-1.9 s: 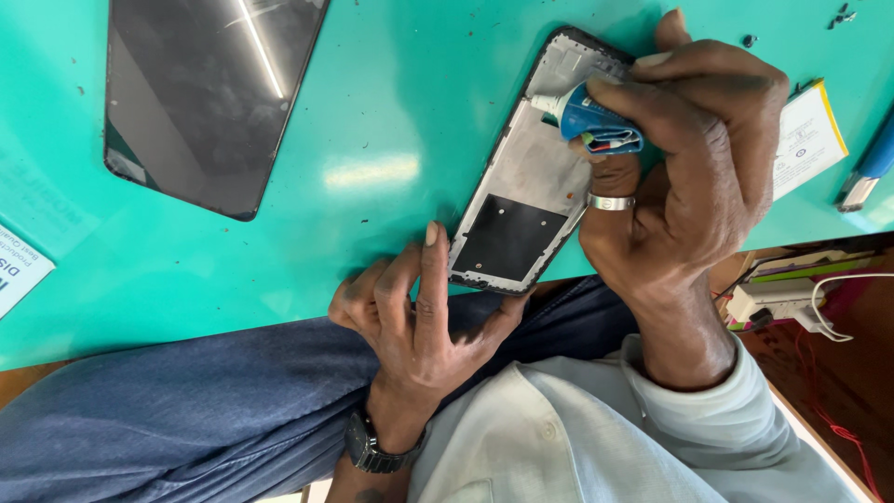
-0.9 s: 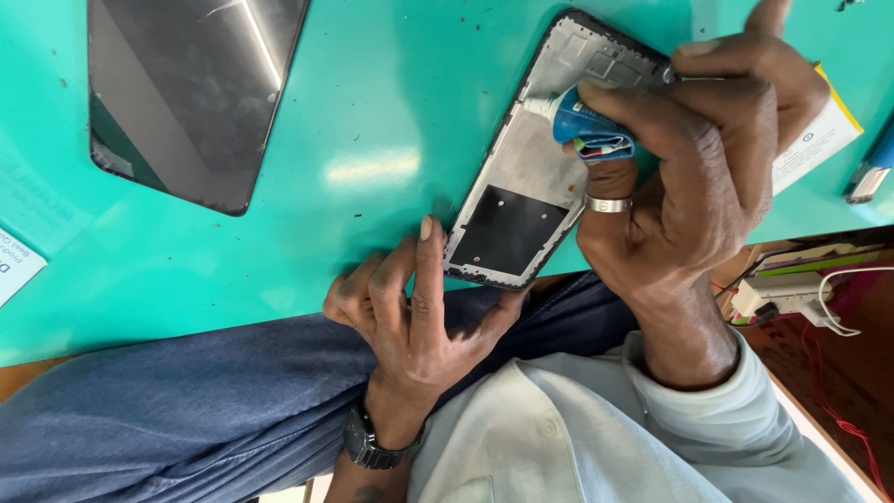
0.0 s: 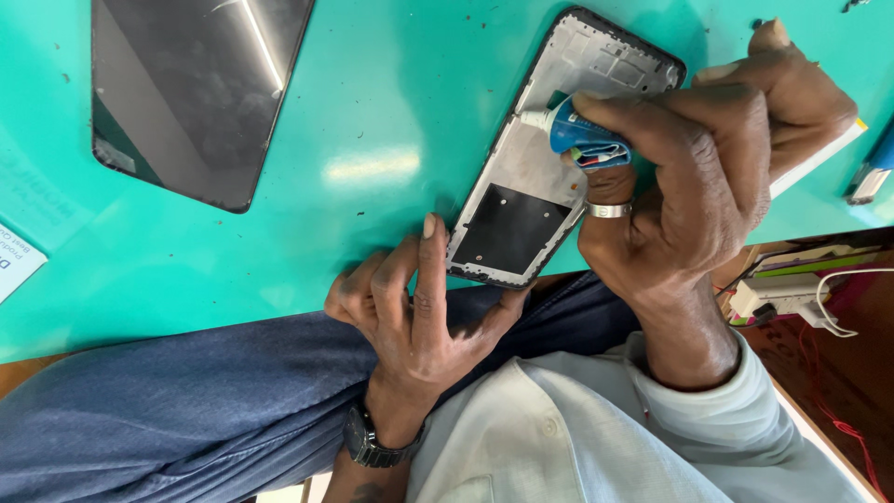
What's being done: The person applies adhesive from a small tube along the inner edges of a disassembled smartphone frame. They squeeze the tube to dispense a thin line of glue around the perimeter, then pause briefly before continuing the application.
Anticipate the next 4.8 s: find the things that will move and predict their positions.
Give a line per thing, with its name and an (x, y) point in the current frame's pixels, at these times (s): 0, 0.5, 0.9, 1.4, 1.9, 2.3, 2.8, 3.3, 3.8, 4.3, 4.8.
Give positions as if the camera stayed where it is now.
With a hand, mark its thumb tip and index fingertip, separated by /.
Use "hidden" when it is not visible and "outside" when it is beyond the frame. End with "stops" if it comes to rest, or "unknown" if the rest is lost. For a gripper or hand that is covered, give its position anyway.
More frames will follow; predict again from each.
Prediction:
blue glue tube with white nozzle: (580, 134) (587, 122) (543, 246) (550, 230) (496, 205) (492, 202) (480, 206) (474, 221) (475, 227) (486, 221) (483, 223)
silver phone frame with black patch: (555, 151) (557, 151) (555, 146) (555, 146) (521, 140) (525, 129) (532, 122) (565, 120) (573, 129) stops
left hand: (528, 287)/(436, 226) (528, 287)/(436, 225) (543, 298)/(409, 236) (534, 265)/(376, 232) (529, 248)/(313, 214) (528, 247)/(310, 211) (528, 240)/(303, 203) (537, 244)/(311, 213) (535, 261)/(320, 233) (535, 264)/(322, 243) (530, 262)/(325, 241)
right hand: (571, 178)/(592, 112) (589, 154)/(602, 103) (538, 269)/(551, 216) (548, 260)/(552, 206) (494, 236)/(499, 170) (491, 232)/(492, 166) (488, 254)/(482, 171) (481, 245)/(473, 185) (487, 240)/(477, 190) (491, 239)/(490, 187) (487, 247)/(492, 188)

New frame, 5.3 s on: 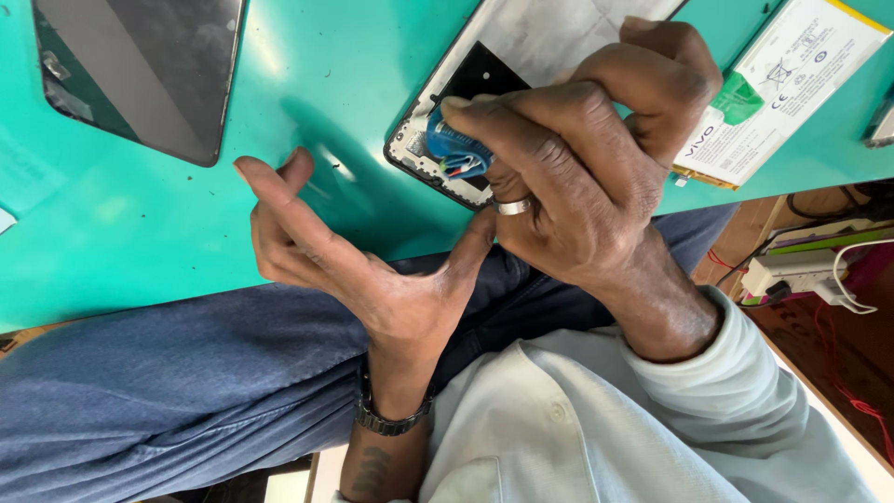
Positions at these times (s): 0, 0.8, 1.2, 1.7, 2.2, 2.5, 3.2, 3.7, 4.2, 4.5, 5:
blue glue tube with white nozzle: (454, 140) (459, 179) (455, 163) (459, 157) (466, 151) (467, 149) (469, 148) (481, 137) (478, 136) (488, 127) (495, 119)
left hand: (504, 211)/(263, 177) (503, 201)/(261, 162) (504, 197)/(268, 158) (502, 193)/(270, 159) (499, 192)/(273, 160) (497, 199)/(268, 155) (498, 195)/(273, 154) (503, 192)/(272, 143) (501, 194)/(280, 158) (504, 193)/(274, 153) (503, 193)/(272, 152)
right hand: (461, 175)/(452, 102) (471, 178)/(476, 151) (455, 167)/(470, 131) (453, 163)/(476, 128) (469, 150)/(487, 118) (462, 159)/(487, 125) (469, 149)/(492, 117) (490, 136)/(501, 111) (489, 138)/(503, 111) (487, 134)/(512, 104) (484, 132)/(521, 99)

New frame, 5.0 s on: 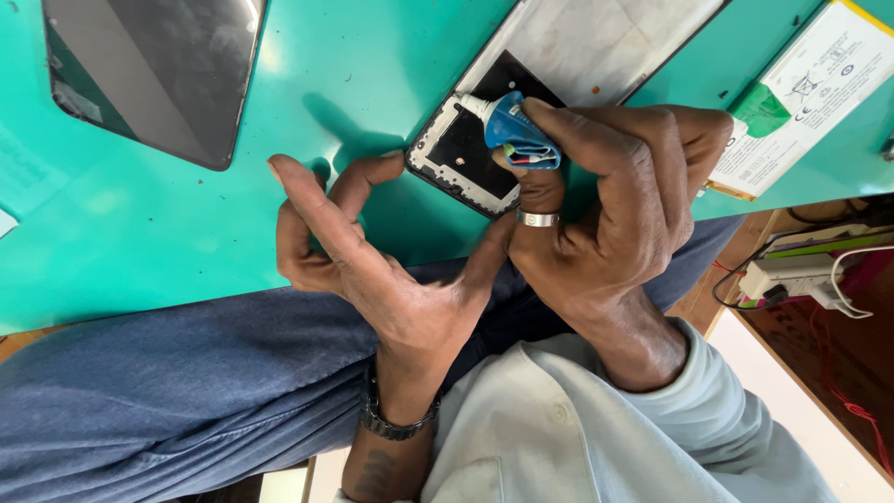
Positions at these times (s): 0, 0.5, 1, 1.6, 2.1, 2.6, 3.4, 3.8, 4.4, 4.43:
blue glue tube with white nozzle: (515, 131) (527, 118) (525, 120) (527, 120) (610, 129) (673, 114) (607, 238) (590, 237) (709, 238) (742, 221)
silver phone frame with black patch: (560, 61) (558, 61) (563, 58) (563, 59) (566, 59) (590, 48) stops
left hand: (517, 204)/(285, 163) (526, 203)/(283, 155) (526, 202)/(279, 151) (526, 202)/(283, 153) (535, 208)/(289, 163) (536, 217)/(312, 173) (574, 263)/(575, 185) (559, 255)/(557, 198) (625, 301)/(598, 231) (610, 291)/(572, 223)
right hand: (503, 144)/(543, 112) (518, 129)/(555, 100) (524, 132)/(560, 99) (521, 135)/(558, 100) (575, 147)/(638, 94) (664, 135)/(693, 73) (611, 259)/(624, 202) (574, 262)/(609, 205) (712, 274)/(687, 175) (735, 261)/(719, 156)

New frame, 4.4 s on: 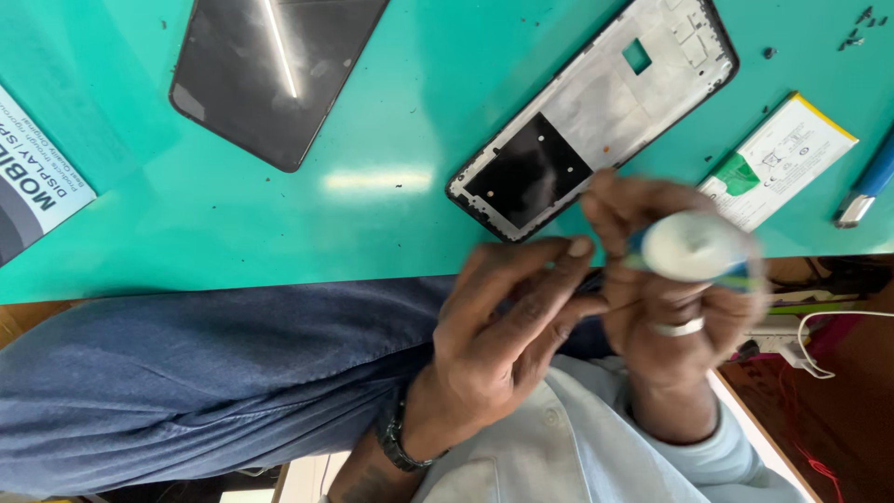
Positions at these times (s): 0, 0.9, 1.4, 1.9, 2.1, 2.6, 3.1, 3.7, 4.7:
blue glue tube with white nozzle: (693, 254) (687, 77) (657, 80) (638, 84) (627, 94) (611, 104) (603, 106) (587, 118) (578, 127)
silver phone frame with black patch: (592, 119) (590, 123) (587, 122) (582, 122) (583, 122) (573, 120) stops
left hand: (595, 305)/(570, 246) (531, 247)/(428, 186) (532, 247)/(423, 183) (531, 247)/(421, 185) (531, 247)/(419, 183) (526, 248)/(419, 185) stops
right hand: (686, 282)/(680, 207) (655, 101)/(705, 54) (622, 96)/(674, 45) (598, 99)/(651, 47) (595, 112)/(641, 58) (582, 125)/(615, 74) (576, 113)/(613, 76) (580, 136)/(595, 86) (575, 146)/(586, 98)

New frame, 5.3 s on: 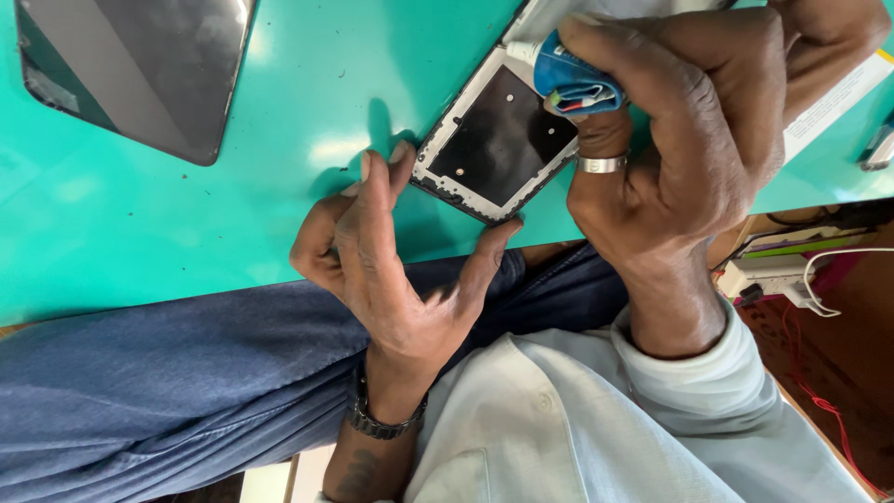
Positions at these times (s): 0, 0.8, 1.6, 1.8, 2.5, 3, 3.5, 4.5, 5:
blue glue tube with white nozzle: (570, 78) (586, 62) (556, 92) (552, 95) (550, 97) (549, 96) (559, 87) (530, 114) (538, 106)
right hand: (589, 129)/(597, 39) (593, 80)/(603, 26) (553, 123)/(572, 53) (541, 135)/(565, 57) (519, 153)/(559, 61) (525, 141)/(555, 58) (543, 110)/(564, 49) (520, 157)/(535, 71) (520, 149)/(548, 65)

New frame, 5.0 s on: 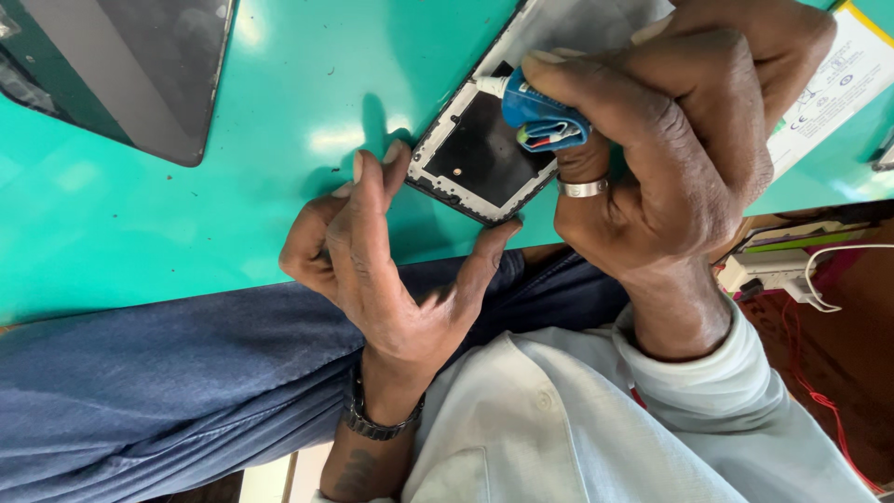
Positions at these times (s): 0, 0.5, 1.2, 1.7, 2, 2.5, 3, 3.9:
blue glue tube with white nozzle: (536, 110) (524, 122) (519, 126) (517, 130) (712, 83) (813, 255) (803, 173) (550, 415)
silver phone frame with black patch: (545, 64) (546, 63) (546, 63) (548, 62) (547, 56) (581, 99) (482, 40) (400, 128)
left hand: (509, 223)/(362, 165) (511, 223)/(360, 163) (512, 221)/(361, 163) (513, 222)/(362, 164) (516, 223)/(353, 169) (507, 231)/(463, 118) (489, 220)/(281, 79) (531, 441)/(506, 455)
right hand: (517, 155)/(547, 68) (526, 156)/(535, 74) (532, 145)/(524, 75) (525, 142)/(521, 73) (641, 112)/(707, 20) (809, 284)/(827, 207) (820, 209)/(809, 137) (558, 424)/(570, 404)

